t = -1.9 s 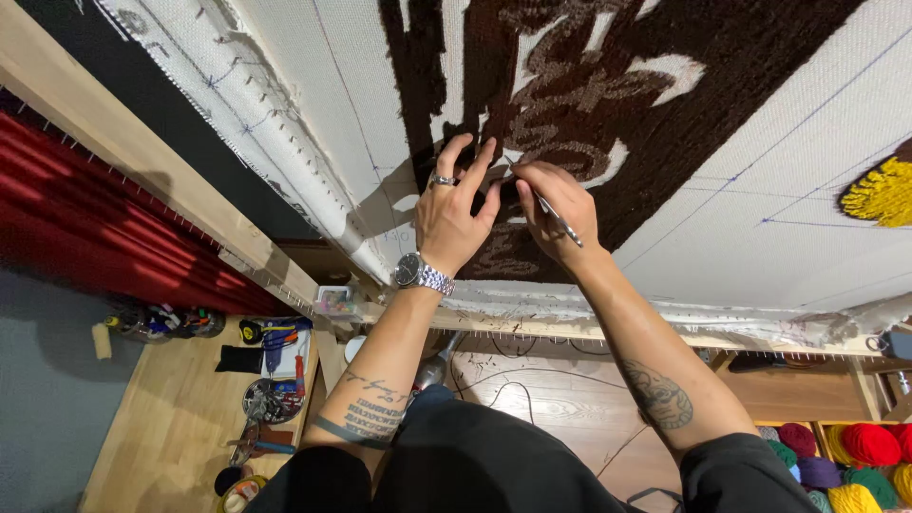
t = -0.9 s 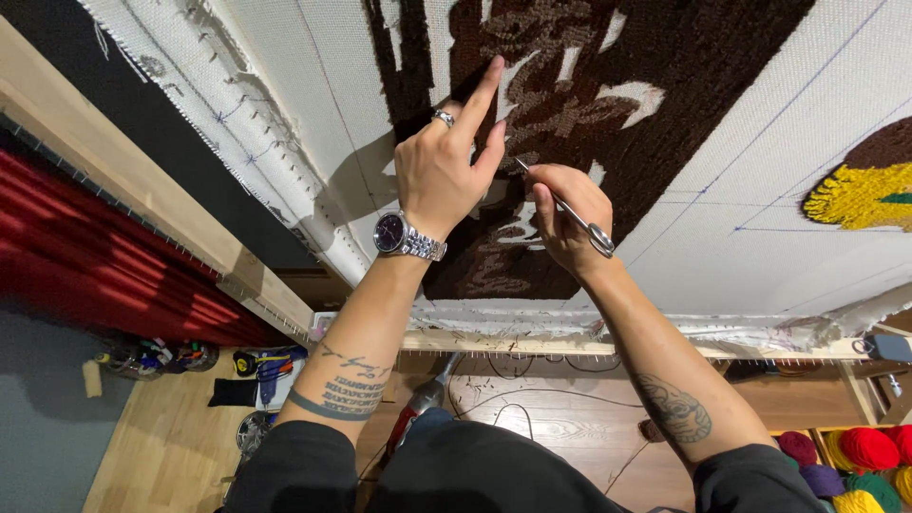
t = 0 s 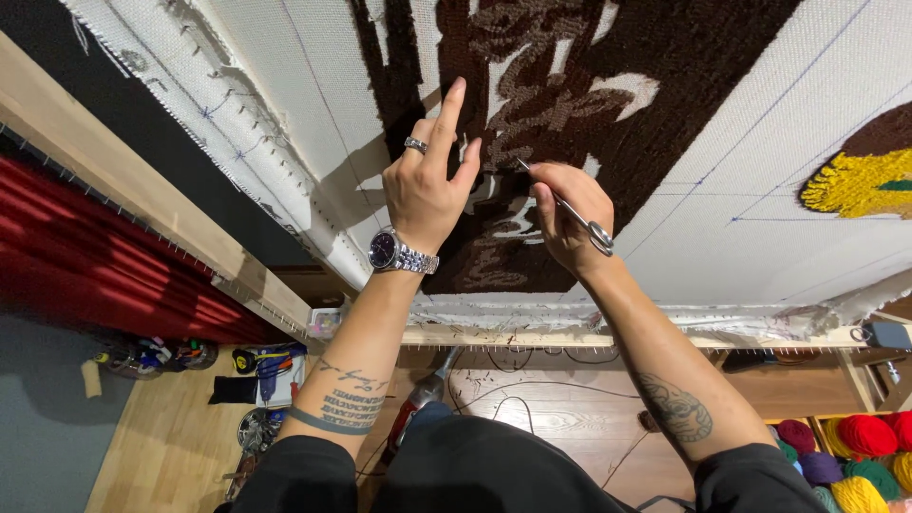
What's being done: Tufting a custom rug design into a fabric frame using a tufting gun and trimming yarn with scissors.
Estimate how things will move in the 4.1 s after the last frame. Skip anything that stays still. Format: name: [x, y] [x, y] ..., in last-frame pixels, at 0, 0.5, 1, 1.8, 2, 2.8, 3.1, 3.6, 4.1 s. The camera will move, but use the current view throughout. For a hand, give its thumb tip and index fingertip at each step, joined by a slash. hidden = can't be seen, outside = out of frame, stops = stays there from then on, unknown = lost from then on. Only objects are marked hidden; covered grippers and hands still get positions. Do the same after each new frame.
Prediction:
silver metal scissors: [573, 212] [591, 213] [592, 216] [539, 191] [555, 174] [574, 152] [572, 149] [584, 158] [596, 155]
left hand: [476, 141]/[455, 83] [536, 150]/[553, 87] [546, 143]/[543, 141] [530, 129]/[537, 125] [533, 123]/[538, 114] [554, 138]/[554, 129] [551, 137]/[548, 126] [558, 122]/[552, 100] [532, 96]/[528, 93]
right hand: [537, 182]/[536, 171] [560, 182]/[558, 172] [568, 181]/[568, 167] [565, 216]/[566, 190] [558, 211]/[569, 178] [574, 189]/[586, 159] [572, 183]/[582, 154] [582, 201]/[598, 169] [598, 192]/[609, 164]

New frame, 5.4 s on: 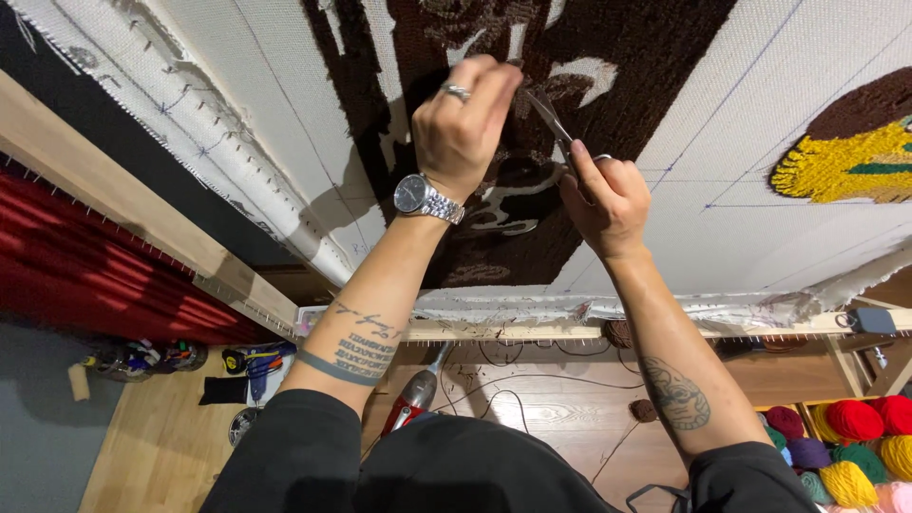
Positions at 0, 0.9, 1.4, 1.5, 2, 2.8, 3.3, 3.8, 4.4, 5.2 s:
silver metal scissors: [560, 135] [571, 143] [560, 123] [562, 129] [555, 132] [538, 219] [577, 226] [671, 162] [652, 152] [645, 152]
left hand: [515, 78]/[509, 71] [522, 79]/[522, 68] [525, 126]/[505, 132] [526, 124]/[507, 124] [556, 141]/[542, 162] [564, 209]/[547, 207] [558, 232]/[565, 225] [603, 115]/[620, 59] [599, 102]/[621, 62] [587, 103]/[612, 61]
right hand: [568, 175]/[573, 144] [576, 180]/[584, 151] [575, 162]/[573, 131] [577, 164]/[572, 135] [565, 199]/[561, 184] [564, 197]/[567, 179] [587, 193]/[593, 168] [632, 127]/[638, 118] [615, 108]/[622, 101] [606, 106]/[613, 98]

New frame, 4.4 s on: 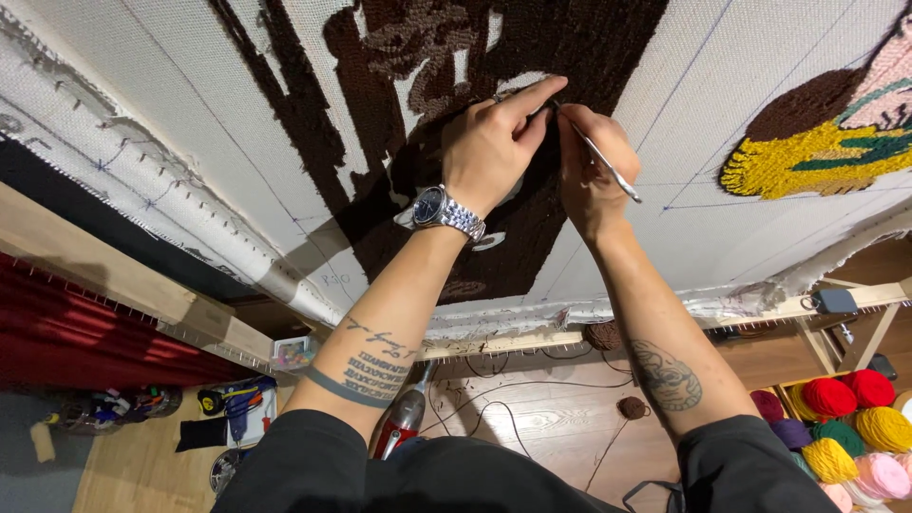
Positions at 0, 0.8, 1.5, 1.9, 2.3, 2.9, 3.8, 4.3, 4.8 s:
silver metal scissors: [601, 158] [594, 158] [597, 163] [593, 163] [598, 161] [594, 162] [676, 206] [766, 382] outside
left hand: [547, 114]/[562, 75] [536, 115]/[554, 75] [538, 118]/[558, 77] [537, 119]/[560, 77] [546, 115]/[561, 78] [542, 106]/[559, 79] [562, 158]/[570, 117] [537, 403]/[533, 404] outside
right hand: [563, 119]/[568, 112] [554, 117]/[559, 110] [559, 122]/[565, 116] [556, 120]/[559, 113] [563, 122]/[569, 115] [559, 119]/[562, 115] [645, 173]/[612, 167] [738, 380]/[729, 381] outside

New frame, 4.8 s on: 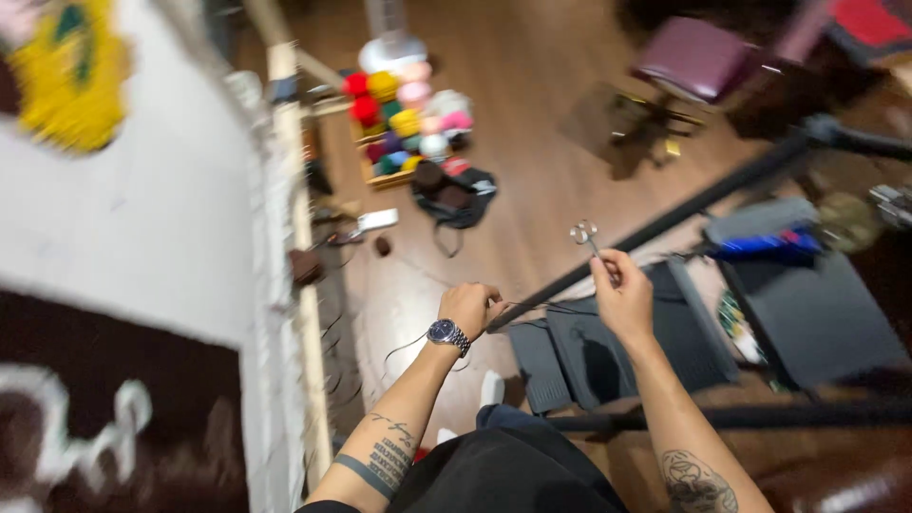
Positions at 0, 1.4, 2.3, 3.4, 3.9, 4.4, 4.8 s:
silver metal scissors: [596, 251] [886, 360] outside hidden hidden hidden hidden
silver and blue tufting gun: [834, 228] [901, 276] [552, 214] [474, 220] [426, 200] [345, 227] [284, 316]
left hand: [504, 304]/[497, 303] [836, 231]/[818, 211] [471, 259]/[469, 270] [405, 274]/[407, 265] [377, 264]/[381, 263] [328, 297]/[320, 289] [291, 356]/[297, 351]
right hand: [595, 262]/[599, 257] [858, 362]/[856, 351] [638, 231]/[614, 255] [515, 253]/[521, 246] [474, 218]/[477, 207] [402, 222]/[399, 202] [358, 299]/[333, 283]

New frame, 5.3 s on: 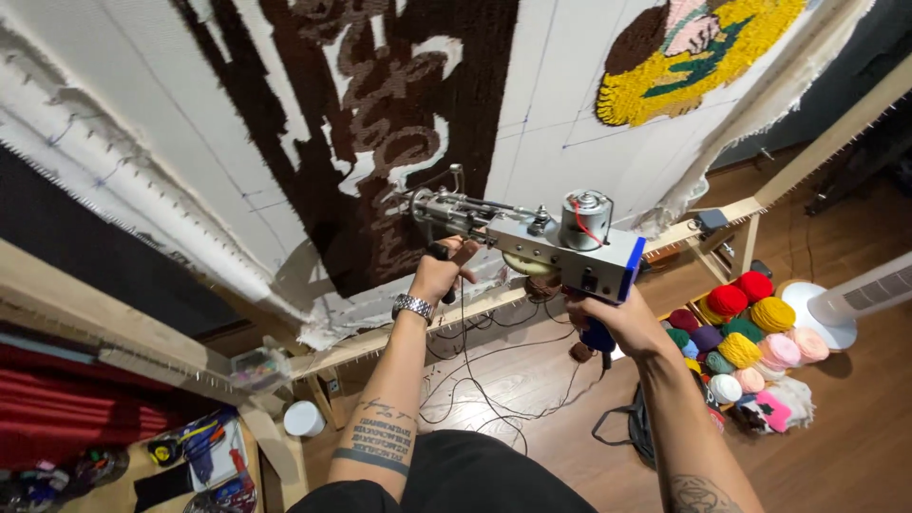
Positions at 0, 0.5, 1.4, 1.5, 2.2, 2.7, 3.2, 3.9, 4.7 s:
silver and blue tufting gun: [530, 239] [515, 264] [490, 209] [489, 208] [480, 211] [459, 210] [444, 215] stops
left hand: [474, 242]/[471, 253] [458, 266]/[453, 266] [432, 208]/[433, 200] [430, 207]/[430, 195] [429, 204]/[430, 195] [421, 203]/[427, 199] [410, 200]/[406, 192] [415, 196]/[409, 201] [407, 195]/[410, 190]
right hand: [575, 305]/[576, 299] [556, 330]/[553, 318] [502, 283]/[509, 274] [498, 283]/[505, 273] [481, 284]/[490, 278] [456, 283]/[459, 279] [429, 296]/[432, 278] [421, 283]/[425, 277] [424, 286]/[427, 279]

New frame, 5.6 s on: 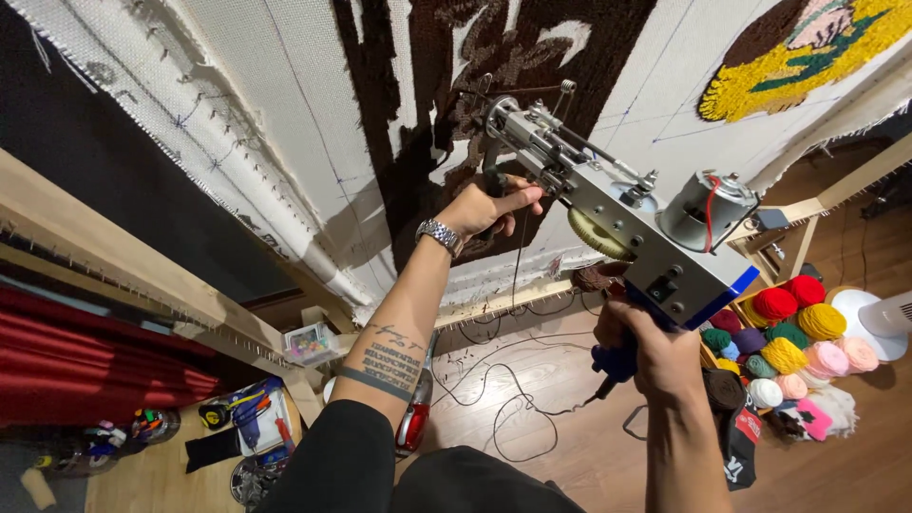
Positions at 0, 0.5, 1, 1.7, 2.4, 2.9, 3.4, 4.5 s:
silver and blue tufting gun: [613, 207] [635, 202] [660, 212] [631, 209] [626, 200] [603, 192] [545, 201] [579, 193]
left hand: [538, 191]/[537, 201] [546, 185]/[553, 182] [472, 94]/[491, 99] [561, 196]/[548, 208] [556, 203]/[550, 206] [553, 191]/[542, 192] [505, 186]/[505, 178] [523, 178]/[513, 172]
right hand: [618, 305]/[619, 304] [637, 306]/[628, 272] [656, 313]/[649, 280] [638, 309]/[627, 280] [631, 297]/[619, 271] [607, 289]/[600, 266] [546, 296]/[552, 290] [570, 292]/[569, 274]

